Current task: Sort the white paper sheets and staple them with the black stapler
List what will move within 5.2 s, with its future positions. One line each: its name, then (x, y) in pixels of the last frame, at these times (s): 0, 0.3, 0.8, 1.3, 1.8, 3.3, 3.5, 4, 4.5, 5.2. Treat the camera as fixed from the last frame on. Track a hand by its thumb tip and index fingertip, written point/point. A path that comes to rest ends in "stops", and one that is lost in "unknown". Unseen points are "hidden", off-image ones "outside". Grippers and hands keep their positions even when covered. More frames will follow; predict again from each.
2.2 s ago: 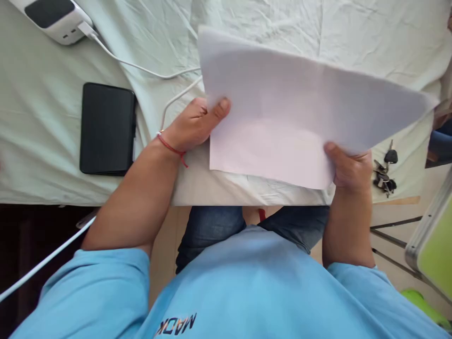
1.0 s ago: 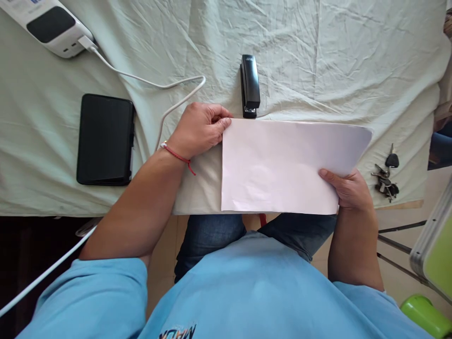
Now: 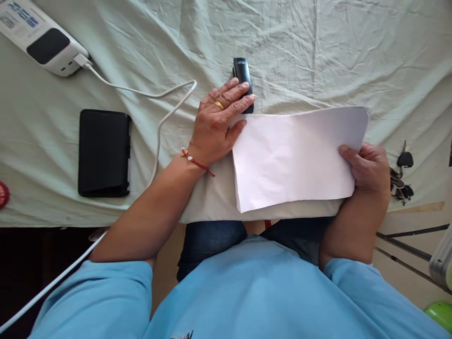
stack of white paper sheets: (297, 157) (297, 156) (300, 154) (288, 175) (288, 171) (286, 160) (287, 155) (288, 151) (287, 146) (283, 154)
black stapler: (243, 84) (244, 87) (244, 89) (240, 94) stops
left hand: (250, 120)/(253, 98) (251, 118)/(250, 101) (232, 123)/(250, 104) (231, 110)/(226, 85) (242, 134)/(230, 134) (235, 136)/(218, 132) (234, 147)/(223, 130) (237, 133)/(219, 131) (238, 121)/(218, 135) (226, 112)/(211, 133)
right hand: (334, 148)/(337, 147) (336, 146)/(339, 147) (339, 145)/(339, 143) (330, 162)/(330, 163) (336, 166)/(338, 168) (345, 154)/(341, 155) stops

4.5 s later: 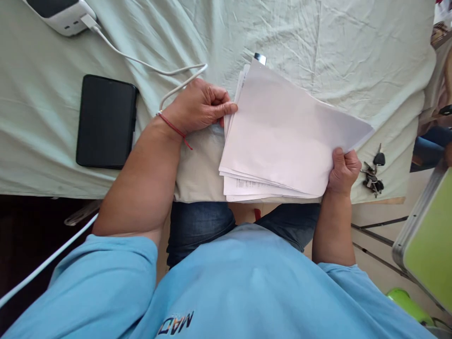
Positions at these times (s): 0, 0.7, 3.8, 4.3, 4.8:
stack of white paper sheets: (287, 136) (283, 143) (302, 89) (296, 83) (301, 108)
left hand: (248, 106)/(225, 120) (238, 95)/(217, 117) (245, 122)/(245, 91) unknown
right hand: (338, 146)/(332, 149) (336, 149)/(331, 148) (362, 123)/(367, 121) (408, 123)/(402, 107) (378, 122)/(371, 119)

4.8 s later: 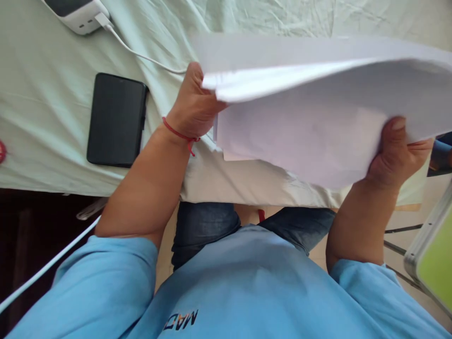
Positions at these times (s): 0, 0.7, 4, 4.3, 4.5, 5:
stack of white paper sheets: (314, 108) (296, 154) (305, 121) (313, 115) (308, 99) (293, 156)
left hand: (243, 80)/(236, 85) (249, 67)/(241, 120) (247, 108)/(248, 102) unknown
right hand: (399, 124)/(389, 120) (334, 152)/(343, 152) (341, 140)/(356, 134) (350, 133)/(361, 126) (345, 133)/(360, 129) (324, 159)/(332, 156)

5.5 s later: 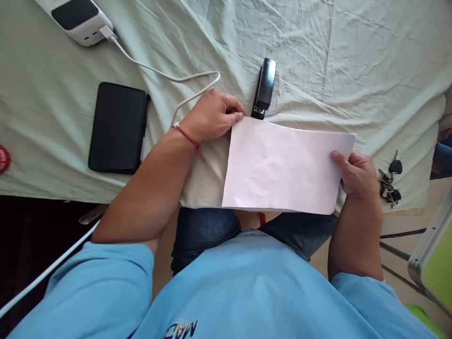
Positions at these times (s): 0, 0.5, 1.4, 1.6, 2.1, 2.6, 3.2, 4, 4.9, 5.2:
stack of white paper sheets: (286, 167) (295, 156) (296, 160) (300, 161) (299, 164) (295, 164) (292, 160) (291, 139) (302, 130) (305, 125)
left hand: (242, 119)/(244, 121) (246, 107)/(246, 103) (241, 114)/(258, 97) (243, 110)/(260, 98) (217, 107)/(235, 114) (242, 127)/(240, 115) (241, 130)/(230, 124) (239, 125)/(224, 137) (245, 133)/(227, 144) (251, 149)/(243, 137)
right hand: (329, 152)/(328, 153) (335, 136)/(335, 136) (340, 139)/(339, 139) (344, 138)/(342, 138) (351, 136)/(345, 137) (336, 138)/(332, 138) (342, 137)/(340, 134) (346, 126)/(340, 127) (356, 124)/(349, 125) (360, 123)/(352, 122)

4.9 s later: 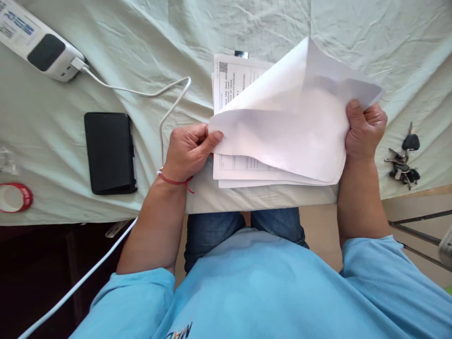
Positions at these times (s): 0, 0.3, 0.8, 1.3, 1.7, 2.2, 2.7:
stack of white paper sheets: (290, 121) (293, 115) (288, 98) (296, 95) (286, 99) (292, 100) (294, 113)
left hand: (227, 136)/(213, 149) (236, 151)/(229, 139) (232, 138)/(215, 150) (233, 144)/(213, 154) (228, 133)/(204, 154) (233, 139)/(224, 145) (232, 142)/(221, 140)
right hand: (352, 102)/(347, 103) (358, 100)/(351, 100) (360, 98)/(354, 97) (360, 93)/(357, 97) (360, 95)/(358, 97) (358, 92)/(361, 95) (361, 101)/(360, 103)

